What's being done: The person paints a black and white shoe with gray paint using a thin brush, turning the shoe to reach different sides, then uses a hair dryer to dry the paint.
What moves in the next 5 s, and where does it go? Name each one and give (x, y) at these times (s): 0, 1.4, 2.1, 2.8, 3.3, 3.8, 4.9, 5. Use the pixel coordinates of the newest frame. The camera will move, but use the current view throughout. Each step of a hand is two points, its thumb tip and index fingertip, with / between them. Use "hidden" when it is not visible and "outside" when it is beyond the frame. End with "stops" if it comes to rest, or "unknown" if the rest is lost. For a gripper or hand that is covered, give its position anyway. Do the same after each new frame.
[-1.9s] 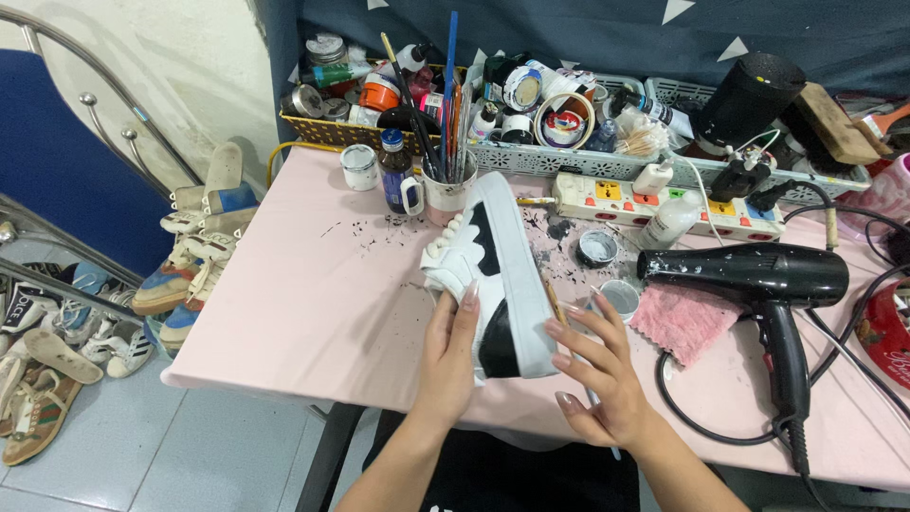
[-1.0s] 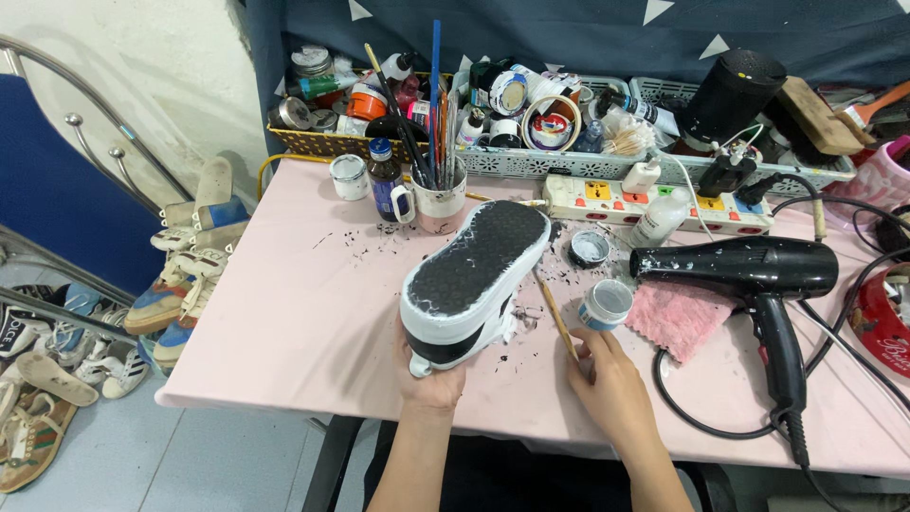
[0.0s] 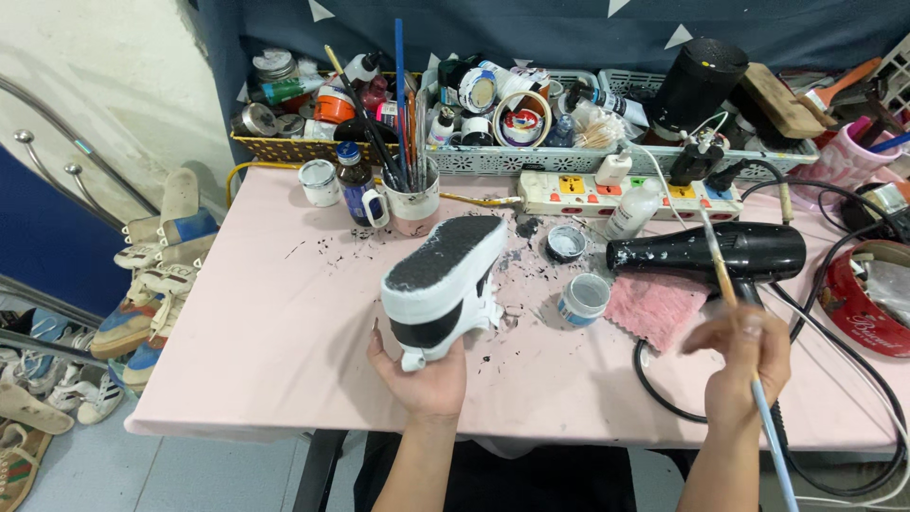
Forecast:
black and white sneaker: (442, 287) (481, 261) (475, 260) (470, 262) (454, 274) (464, 276) (499, 269) (503, 271)
long wooden paintbrush with blue-gray end: (746, 356) (738, 264) (748, 210) (664, 209) (650, 230) (721, 227) (631, 382) (664, 369)
left hand: (370, 332)/(401, 287) (448, 302)/(459, 259) (440, 297)/(456, 256) (435, 301)/(446, 256) (405, 305)/(425, 272) (420, 314)/(437, 277) (482, 310)/(493, 272) (487, 313)/(496, 272)
right hand: (748, 316)/(739, 308) (633, 253)/(632, 264) (637, 221)/(641, 235) (603, 227)/(608, 234) (613, 225)/(618, 229) (696, 207)/(691, 218) (592, 350)/(623, 348) (624, 335)/(653, 335)

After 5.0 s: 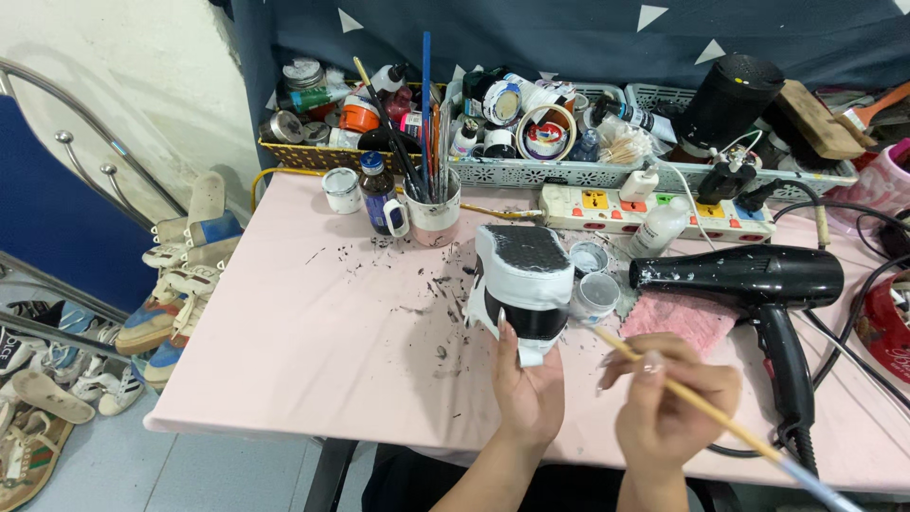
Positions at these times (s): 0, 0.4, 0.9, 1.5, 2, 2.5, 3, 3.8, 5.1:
black and white sneaker: (522, 286) (525, 286) (531, 287) (542, 287) (546, 288) (544, 287) (545, 289) (542, 288) (524, 285)
long wooden paintbrush with blue-gray end: (697, 402) (685, 421) (734, 409) (760, 411) (718, 426) (743, 423) (784, 409) (736, 422) (736, 411)
left hand: (505, 328)/(514, 287) (513, 328)/(518, 287) (526, 329)/(506, 284) (541, 333)/(512, 289) (546, 334)/(517, 305) (547, 334)/(518, 290) (552, 337)/(516, 292) (545, 337)/(518, 293) (510, 329)/(503, 290)
right hand: (647, 358)/(678, 359) (646, 375)/(680, 383) (688, 359)/(718, 366) (717, 356)/(749, 370) (660, 365)/(694, 371) (698, 362)/(729, 374) (747, 356)/(766, 378) (691, 365)/(733, 380) (665, 356)/(690, 361)

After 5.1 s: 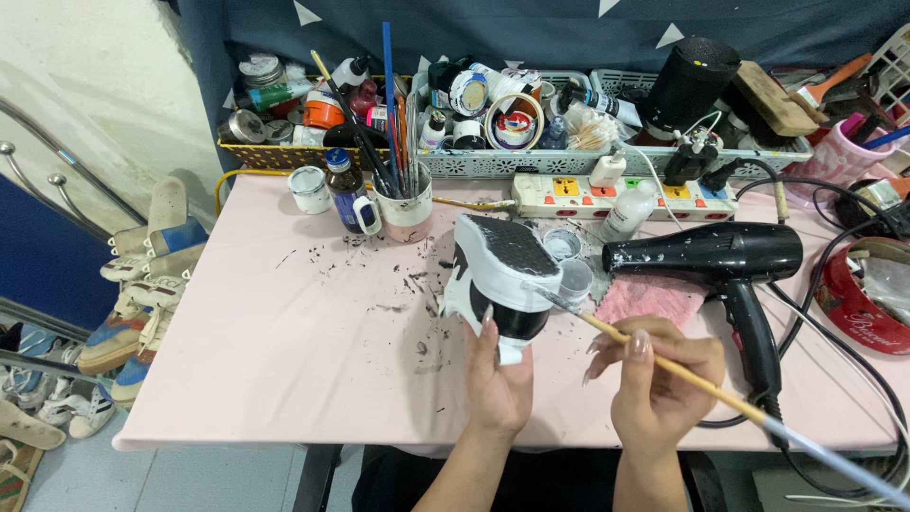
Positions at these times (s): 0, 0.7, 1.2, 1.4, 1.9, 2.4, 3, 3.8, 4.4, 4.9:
black and white sneaker: (502, 277) (468, 280) (455, 283) (451, 284) (467, 302) (421, 303) (423, 307) stops
long wooden paintbrush with blue-gray end: (711, 390) (592, 400) (640, 376) (582, 407) (762, 373) (729, 386) (695, 350) (701, 361) (690, 368) (703, 362)
left hand: (490, 322)/(482, 283) (424, 322)/(442, 287) (404, 320)/(427, 285) (396, 319)/(421, 285) (441, 333)/(449, 293) (460, 337)/(424, 307) (444, 330)/(428, 302) (453, 329)/(436, 302) (453, 331)/(435, 304) (456, 331)/(445, 302)
right hand: (641, 340)/(665, 344) (541, 365)/(562, 359) (582, 329)/(602, 331) (533, 366)/(556, 362) (748, 346)/(749, 356) (664, 347)/(680, 345) (611, 325)/(624, 325) (616, 333)/(635, 331) (589, 342)/(603, 338) (605, 336)/(619, 332)

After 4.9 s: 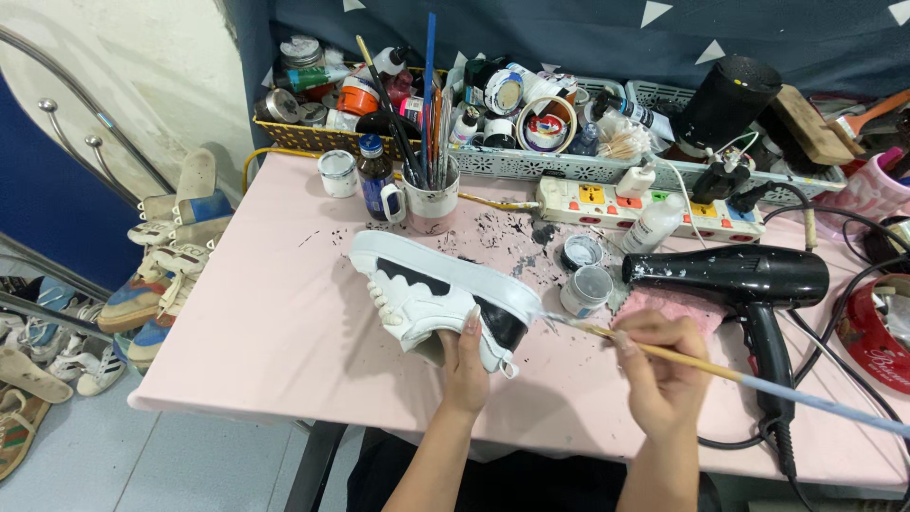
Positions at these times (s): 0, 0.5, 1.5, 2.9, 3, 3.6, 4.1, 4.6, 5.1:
long wooden paintbrush with blue-gray end: (719, 371) (718, 376) (712, 373) (709, 385) (714, 378) (722, 384) (726, 377) (742, 362) (744, 355)
left hand: (470, 321)/(459, 291) (469, 323)/(457, 293) (471, 321)/(461, 296) (474, 323)/(463, 297) (477, 326)/(467, 301) (499, 336)/(501, 332) (503, 339)/(507, 341) (508, 343)/(512, 347) (506, 342)/(510, 337)
right hand: (622, 337)/(636, 334) (624, 339)/(641, 338) (611, 335)/(631, 334) (612, 339)/(632, 339) (615, 338)/(629, 339) (616, 350)/(636, 345) (616, 350)/(629, 347) (638, 330)/(654, 333) (650, 342)/(663, 340)

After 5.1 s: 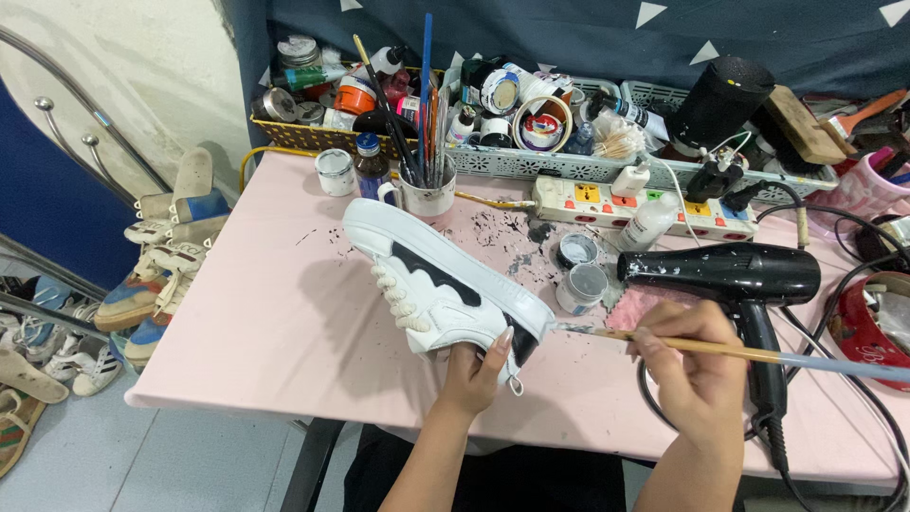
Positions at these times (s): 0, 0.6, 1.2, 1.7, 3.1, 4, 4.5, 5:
long wooden paintbrush with blue-gray end: (739, 351) (721, 345) (719, 335) (711, 318) (734, 315) (734, 306) (742, 308) (735, 322)
left hand: (504, 339)/(508, 334) (514, 344)/(516, 342) (513, 345)/(515, 338) (517, 348)/(519, 342) (513, 348)/(516, 347) (521, 363)/(524, 356) stops
right hand: (647, 338)/(660, 336) (599, 320)/(620, 325) (596, 317)/(616, 318) (597, 302)/(612, 306) (626, 307)/(638, 313) (645, 293)/(654, 310) (651, 293)/(670, 309) (648, 298)/(664, 311)

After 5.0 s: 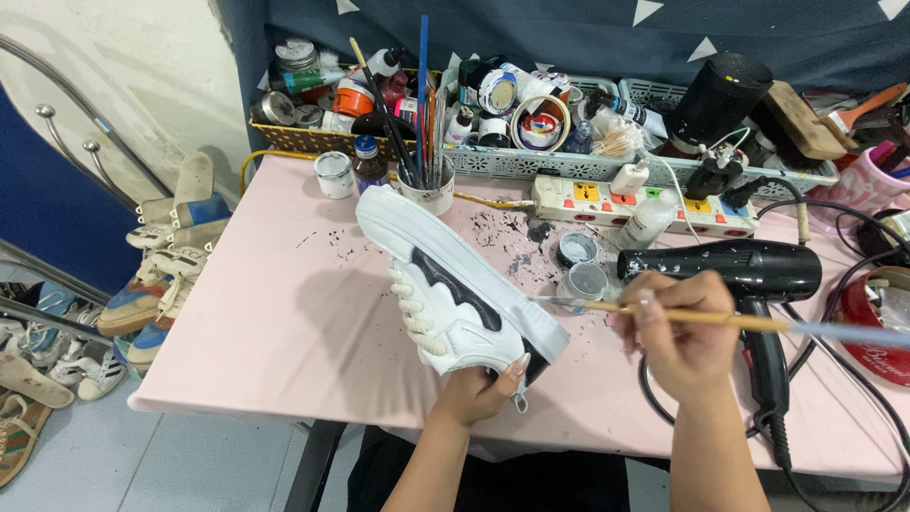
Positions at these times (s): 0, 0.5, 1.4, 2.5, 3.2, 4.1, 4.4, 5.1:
black and white sneaker: (458, 286) (463, 284) (446, 287) (436, 291) (433, 299) (434, 323) (440, 324) (445, 305)
long wooden paintbrush with blue-gray end: (732, 320) (732, 325) (717, 401) (713, 402) (745, 399) (730, 400) (720, 382) (753, 271)
left hand: (521, 366)/(525, 362) (519, 372)/(529, 362) (504, 353)/(506, 347) (489, 344)/(488, 331) (484, 344)/(484, 323) (532, 351)/(539, 343) (541, 352)/(547, 342) (510, 386)/(509, 386)
right hand: (645, 297)/(661, 310) (608, 312)/(632, 319) (612, 358)/(631, 358) (623, 365)/(634, 360) (701, 361)/(710, 355) (673, 343)/(673, 358) (634, 330)/(636, 342) (658, 250)/(662, 256)

